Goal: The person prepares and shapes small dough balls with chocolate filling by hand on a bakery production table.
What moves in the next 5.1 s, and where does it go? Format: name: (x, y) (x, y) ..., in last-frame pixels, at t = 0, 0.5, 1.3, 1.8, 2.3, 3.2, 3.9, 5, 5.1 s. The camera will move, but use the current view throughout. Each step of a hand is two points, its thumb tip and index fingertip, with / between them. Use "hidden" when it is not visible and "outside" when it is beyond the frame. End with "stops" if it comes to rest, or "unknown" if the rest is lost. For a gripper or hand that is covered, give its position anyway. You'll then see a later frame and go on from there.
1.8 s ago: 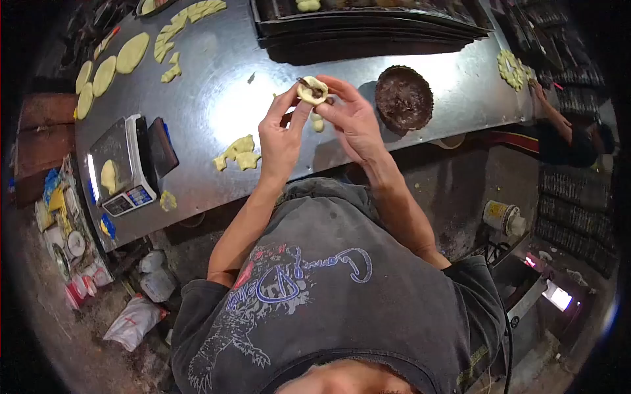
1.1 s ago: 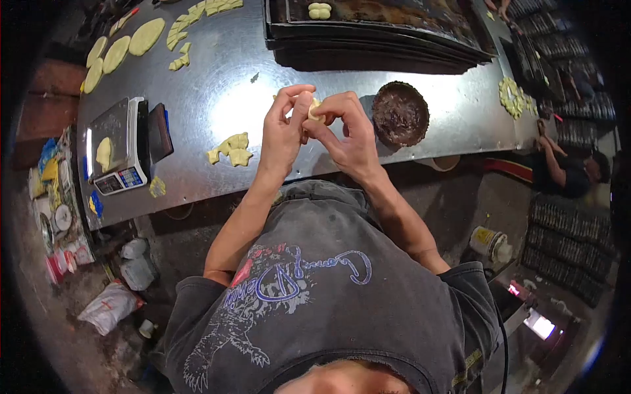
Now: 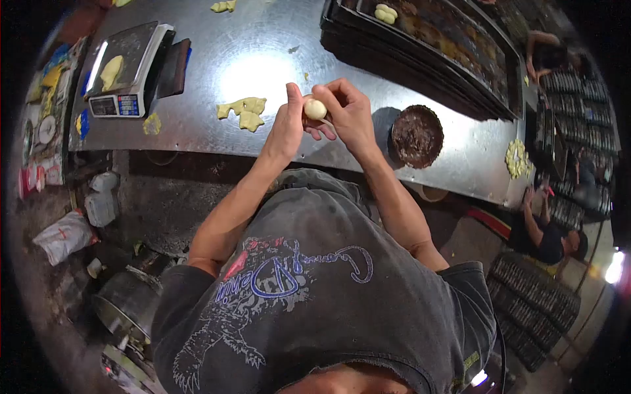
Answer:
filled dough ball: (314, 109) (347, 129) (342, 125) (342, 125) (342, 125) hidden hidden hidden hidden
filled dough ball: hidden hidden (273, 155) (330, 104) (411, 148) (343, 79) (261, 79) (370, 107) (369, 100)
left hand: (287, 84)/(332, 109) (279, 129)/(277, 114) (239, 128)/(240, 123) (326, 73)/(340, 54) (404, 170)/(412, 136) (334, 93)/(338, 82) (263, 47)/(287, 65) (363, 77)/(380, 114) (349, 72)/(371, 102)
right hand: (315, 93)/(318, 90) (339, 131)/(349, 122) (271, 156)/(271, 147) (329, 108)/(333, 101) (421, 140)/(412, 138) (354, 99)/(354, 75) (244, 102)/(241, 93) (375, 99)/(377, 96) (369, 108)/(375, 95)

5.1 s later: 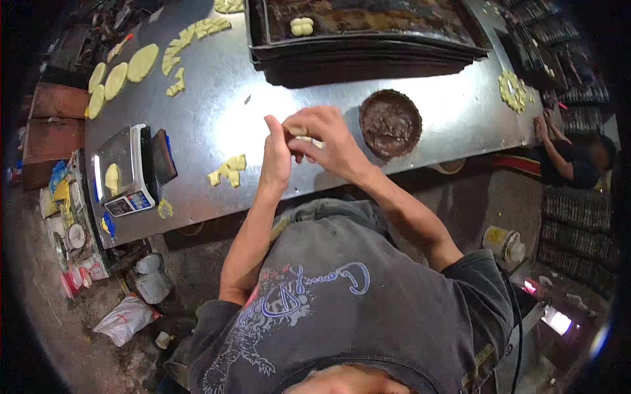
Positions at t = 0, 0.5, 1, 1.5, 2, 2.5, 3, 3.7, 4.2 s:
cluster of four dough balls: hidden (313, 144) (304, 146) (333, 26) (352, 19) stops
filled dough ball: hidden hidden hidden hidden hidden (236, 163) (253, 161) (385, 125) (397, 108)
left hand: (263, 118)/(309, 126) (305, 150)/(304, 131) (298, 155)/(282, 123) (231, 205)/(231, 200) (234, 211)/(236, 205) (239, 178)/(228, 160) (233, 133)/(253, 117) (387, 145)/(359, 116) (360, 123)/(360, 132)
right hand: (297, 138)/(295, 125) (316, 150)/(313, 134) (305, 155)/(304, 125) (321, 32)/(328, 19) (284, 49)/(282, 31) (239, 166)/(232, 158) (256, 170)/(252, 158) (392, 121)/(391, 106) (401, 96)/(403, 98)

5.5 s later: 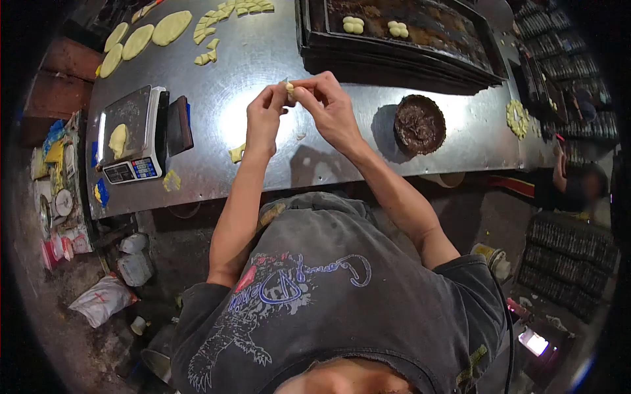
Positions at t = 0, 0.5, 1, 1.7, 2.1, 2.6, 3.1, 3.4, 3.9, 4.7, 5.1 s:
filled dough ball: (290, 91) (319, 103) (321, 105) (332, 126) (338, 139) stops
filled dough ball: hidden hidden hidden hidden hidden (279, 177) (334, 152) (376, 135) (421, 118) (323, 103) (303, 102)
left hand: (284, 86)/(292, 90) (313, 95)/(325, 94) (313, 94)/(332, 107) (306, 136)/(307, 135) (242, 159)/(243, 153) (263, 141)/(264, 140) (362, 96)/(365, 81) (400, 146)/(395, 105) (366, 143)/(364, 140) (326, 106)/(326, 92) (291, 87)/(306, 100)
right hand: (296, 94)/(295, 86) (322, 97)/(325, 99) (329, 111)/(334, 102) (328, 133)/(326, 119) (276, 153)/(272, 142) (279, 178)/(269, 170) (338, 99)/(336, 89) (385, 121)/(377, 118) (427, 116)/(426, 115) (334, 100)/(329, 100) (299, 122)/(298, 107)

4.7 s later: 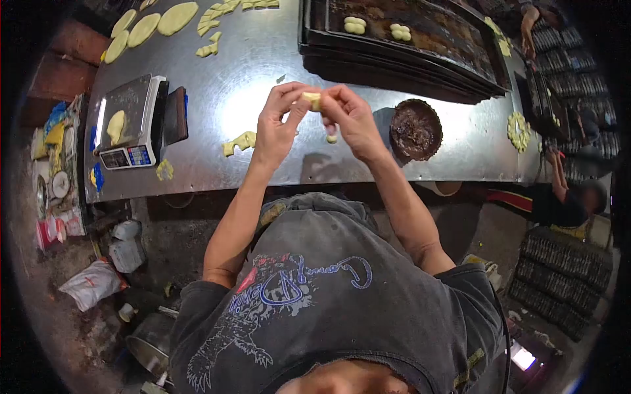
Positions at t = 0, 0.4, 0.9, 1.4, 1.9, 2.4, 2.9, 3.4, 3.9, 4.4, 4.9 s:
filled dough ball: (312, 100) (291, 99) (337, 91) (349, 114) (328, 111) (329, 123) (330, 134) stops
filled dough ball: hidden hidden hidden hidden hidden hidden (288, 183) (346, 104) (409, 124) (410, 121) (320, 94)
left hand: (313, 104)/(314, 90) (277, 83)/(293, 97) (342, 100)/(343, 77) (335, 91)/(368, 111) (299, 116)/(288, 113) (224, 158)/(229, 155) (250, 150)/(246, 135) (346, 94)/(358, 64) (406, 146)/(394, 109) (398, 134)/(397, 129) (320, 103)/(320, 89)
right hand: (322, 99)/(318, 99) (283, 118)/(282, 103) (346, 84)/(346, 83) (353, 97)/(356, 98) (326, 120)/(325, 107) (291, 136)/(288, 117) (276, 181)/(278, 179) (343, 111)/(345, 96) (422, 120)/(418, 119) (432, 109)/(415, 115) (334, 105)/(331, 95)

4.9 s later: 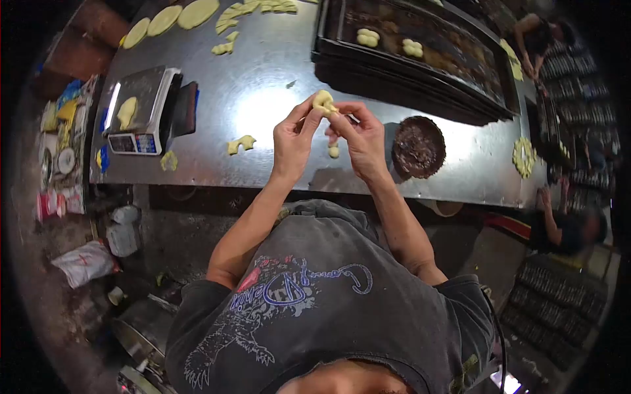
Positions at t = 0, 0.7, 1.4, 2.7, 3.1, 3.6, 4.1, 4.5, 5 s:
filled dough ball: (323, 102) (300, 122) (346, 114) (343, 149) stops
filled dough ball: hidden hidden hidden hidden (284, 176) (371, 155) (434, 144) (410, 137) (315, 118)
left hand: (321, 111)/(322, 98) (301, 100)/(308, 117) (345, 97)/(369, 117) (238, 161)/(233, 141) (265, 134)/(256, 121) (405, 170)/(412, 138) (382, 179)/(382, 166) (376, 153)/(379, 145) (310, 117)/(317, 110)
right hand: (334, 115)/(332, 104) (289, 125)/(293, 118) (364, 115)/(372, 108) (242, 149)/(239, 139) (280, 170)/(279, 165) (385, 151)/(379, 140) (427, 143)/(427, 140) (430, 127)/(412, 128) (324, 118)/(321, 121)

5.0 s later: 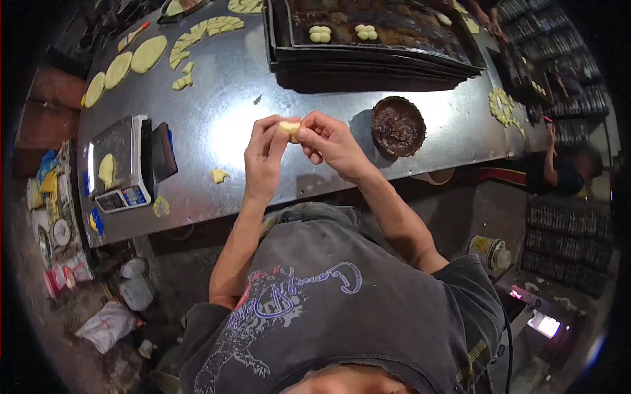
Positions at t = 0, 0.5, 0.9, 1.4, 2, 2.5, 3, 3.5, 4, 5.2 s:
filled dough ball: (290, 130) (281, 131) (339, 122) (338, 136) hidden hidden hidden hidden hidden hidden
cluster of four dough balls: hidden hidden hidden hidden (318, 149) (319, 148) (262, 174) (288, 164) (310, 157) (412, 34)
left hand: (286, 131)/(290, 122) (273, 107)/(296, 115) (338, 122)/(339, 105) (323, 118)/(347, 128) (317, 156)/(307, 135) (318, 153)/(307, 135) (225, 155)/(247, 137) (284, 116)/(308, 69) (286, 128)/(311, 122) (215, 196)/(216, 190)
right hand: (299, 128)/(297, 131) (278, 153)/(282, 145) (342, 110)/(344, 112) (337, 122)/(337, 118) (323, 143)/(319, 135) (318, 154)/(316, 135) (262, 182)/(253, 164) (290, 160)/(279, 151) (344, 128)/(337, 117) (350, 101)/(360, 89)

